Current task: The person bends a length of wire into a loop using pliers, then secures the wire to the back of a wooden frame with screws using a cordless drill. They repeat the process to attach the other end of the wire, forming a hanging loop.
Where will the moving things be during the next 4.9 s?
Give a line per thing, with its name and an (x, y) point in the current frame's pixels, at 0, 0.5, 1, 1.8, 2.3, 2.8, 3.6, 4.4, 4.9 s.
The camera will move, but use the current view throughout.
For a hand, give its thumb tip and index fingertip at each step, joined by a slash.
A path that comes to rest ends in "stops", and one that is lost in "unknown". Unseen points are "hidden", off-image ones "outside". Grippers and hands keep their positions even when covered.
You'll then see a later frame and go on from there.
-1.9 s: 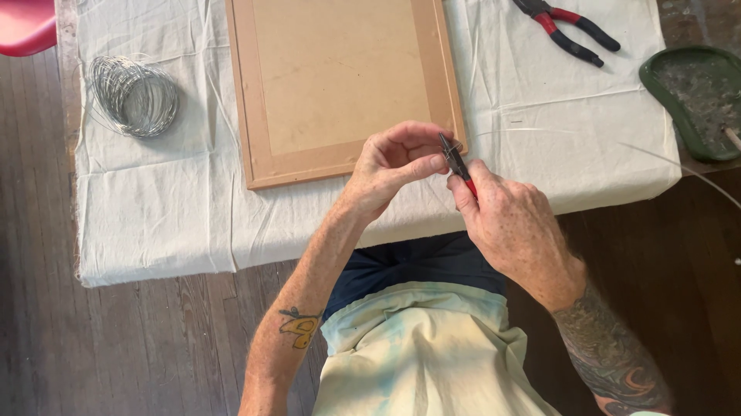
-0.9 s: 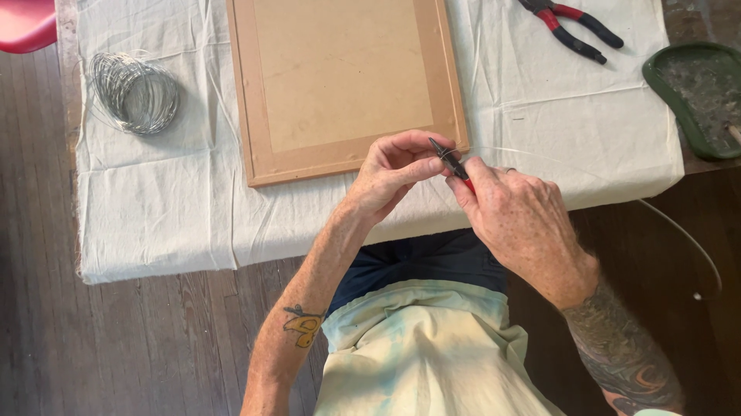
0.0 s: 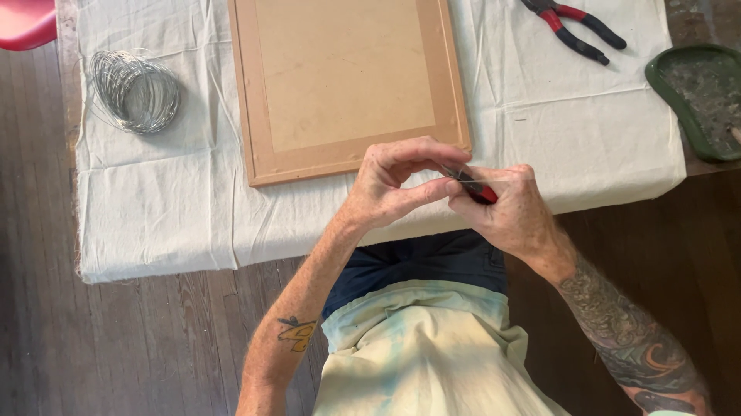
small red-handled wire cutters: (472, 186) (471, 176) (510, 138) (527, 151) (516, 150) (510, 152) (560, 86) (588, 119) (588, 119)
large red and black pliers: (565, 20) (565, 20) (565, 20) (565, 20) (565, 20) (565, 20) (565, 20) (580, 7) (540, 115)
length of wire: (492, 183) (523, 101) (555, 18) (375, 87) (414, 105) (360, 114) (428, 73) outside (650, 173)
left hand: (460, 188)/(467, 159) (457, 154)/(456, 147) (449, 151)/(452, 145) (454, 157)/(456, 149) (467, 168)/(465, 160) (466, 170)/(462, 165) (456, 168)/(453, 167) (457, 148)/(459, 146) (465, 158)/(463, 146)
right hand: (436, 181)/(471, 207) (440, 172)/(441, 197) (464, 157)/(460, 135) (469, 152)/(479, 146) (481, 165)/(484, 168) (484, 160)/(486, 169) (558, 102)/(563, 81) (573, 1)/(555, 6) (495, 120)/(510, 110)

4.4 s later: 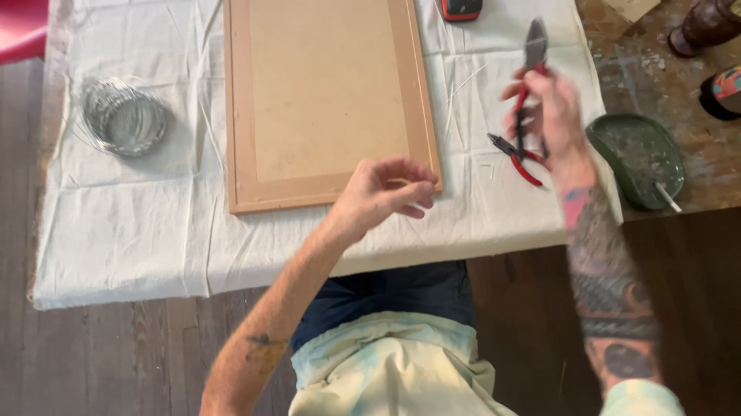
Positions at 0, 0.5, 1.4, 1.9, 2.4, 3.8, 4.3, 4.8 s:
large red and black pliers: (533, 79) (502, 165) (524, 172) (515, 194) (502, 168) (488, 173) (490, 177) (487, 179)
length of wire: (480, 69) (591, 218) (621, 246) (622, 281) (635, 294) (625, 219) (619, 197) (628, 243)
left hand: (432, 188)/(434, 187) (439, 198)/(437, 186) (428, 181)/(432, 183) (446, 176)/(452, 177) (471, 211)/(474, 213) (465, 205)/(459, 213) (467, 205)/(460, 211) (466, 205)/(467, 206)
right hand: (527, 74)/(513, 76) (464, 166)/(477, 158) (471, 174)/(502, 156) (482, 183)/(469, 172) (486, 150)/(490, 135) (479, 152)/(479, 150) (465, 142)/(484, 166) (458, 144)/(475, 165)

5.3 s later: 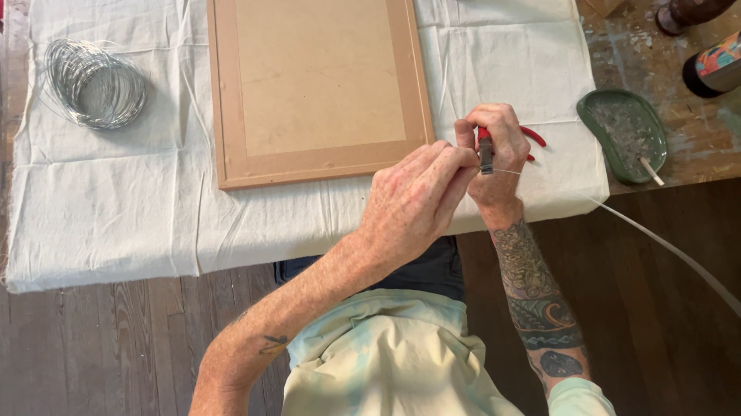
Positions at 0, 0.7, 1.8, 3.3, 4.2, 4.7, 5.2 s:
large red and black pliers: (485, 148) (482, 151) (531, 176) (531, 181) (472, 122) (494, 115) (482, 182)
length of wire: (619, 215) (630, 213) (642, 205) (384, 72) (414, 124) (431, 142) (340, 85)
left hand: (469, 168)/(473, 169) (467, 170)/(471, 169) (440, 167)/(446, 168) (453, 166)/(446, 159) (416, 155)/(409, 146) (425, 171)/(423, 166) (405, 155)/(400, 154)
right hand: (458, 114)/(466, 129) (461, 120)/(463, 135) (490, 154)/(488, 137) (484, 162)/(485, 167) (408, 137)/(416, 112) (440, 125)/(433, 127) (457, 187)/(444, 198)

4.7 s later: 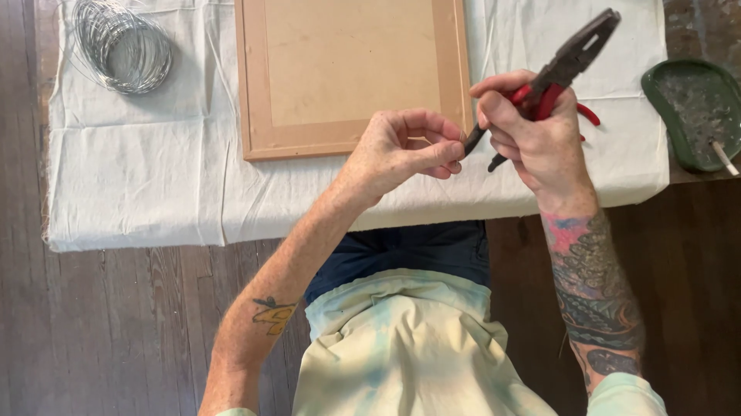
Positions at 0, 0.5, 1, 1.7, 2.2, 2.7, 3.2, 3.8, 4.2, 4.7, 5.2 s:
large red and black pliers: (550, 86) (526, 163) (482, 220) (490, 204) (492, 205) (493, 204) (493, 205) (555, 124) (586, 145) (618, 148) (518, 171)
length of wire: (472, 116) (373, 47) (377, 62) (515, 102) (582, 140) (621, 131) (611, 140) (598, 154) (635, 168) (639, 148) (642, 114)
left hand: (463, 148)/(461, 142) (442, 129)/(436, 128) (448, 152)/(440, 150) (440, 155)/(440, 156) (443, 156)/(443, 158) (443, 158)/(445, 160) (445, 159)/(446, 159) (451, 160)/(460, 160) (458, 161)/(463, 153) (466, 147)/(474, 139) (544, 71)/(548, 64)
right hand: (484, 96)/(475, 98) (496, 167)/(480, 179) (464, 225)/(464, 259) (467, 213)/(494, 255) (469, 214)/(509, 254) (470, 215)/(509, 254) (471, 216)/(508, 256) (496, 132)/(505, 135) (548, 133)/(546, 142) (597, 134)/(581, 153) (488, 147)/(490, 137)

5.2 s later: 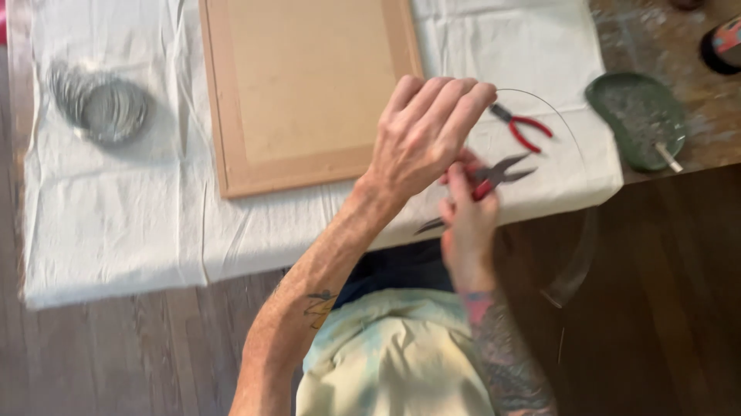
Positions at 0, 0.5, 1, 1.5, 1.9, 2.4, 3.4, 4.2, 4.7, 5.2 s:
large red and black pliers: (483, 185) (553, 112) (555, 118) (539, 127) (533, 135) (532, 137) (534, 149) (535, 152) (530, 155) (511, 74)
length of wire: (570, 129) (676, 251) (648, 261) (686, 246) (734, 198) (693, 109) (685, 207) (693, 261) (697, 194) outside
left hand: (482, 99)/(485, 91) (541, 135)/(542, 120) (525, 154)/(526, 146) (514, 152)/(513, 149) (516, 156)/(517, 149) (519, 156)/(521, 151) (522, 165)/(531, 165) (513, 166)/(524, 169) (515, 172)/(525, 174) (414, 87)/(421, 88)
right hand: (452, 165)/(453, 156) (543, 103)/(531, 88) (549, 88)/(542, 90) (538, 98)/(529, 95) (517, 98)/(523, 117) (516, 100)/(521, 120) (501, 100)/(516, 138) (505, 103)/(512, 132) (505, 108)/(508, 141) (488, 66)/(512, 86)

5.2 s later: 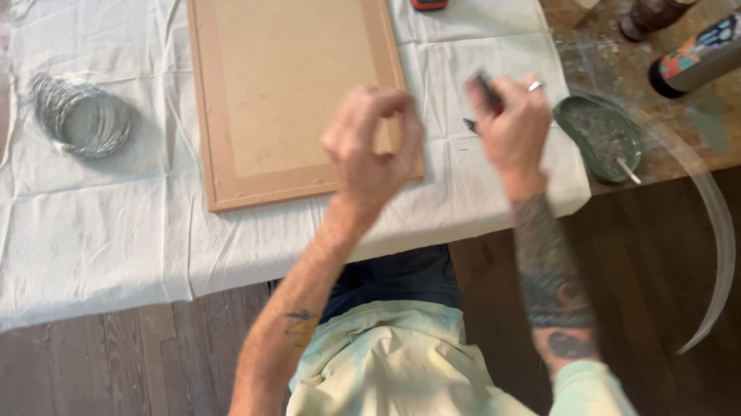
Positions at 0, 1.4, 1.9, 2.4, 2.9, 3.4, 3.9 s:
large red and black pliers: (489, 95) (448, 48) hidden hidden hidden hidden hidden
length of wire: (689, 162) hidden (314, 47) (314, 47) hidden hidden hidden
orange and black cordless drill: (428, 5) (428, 5) (434, 72) (438, 132) (362, 175) (363, 177) (353, 178)
left hand: (405, 105)/(411, 106) (231, 96)/(232, 95) (207, 194)/(200, 175) (224, 215)/(201, 203) (223, 206)/(197, 184) (220, 203)/(199, 189) (213, 201)/(197, 185)

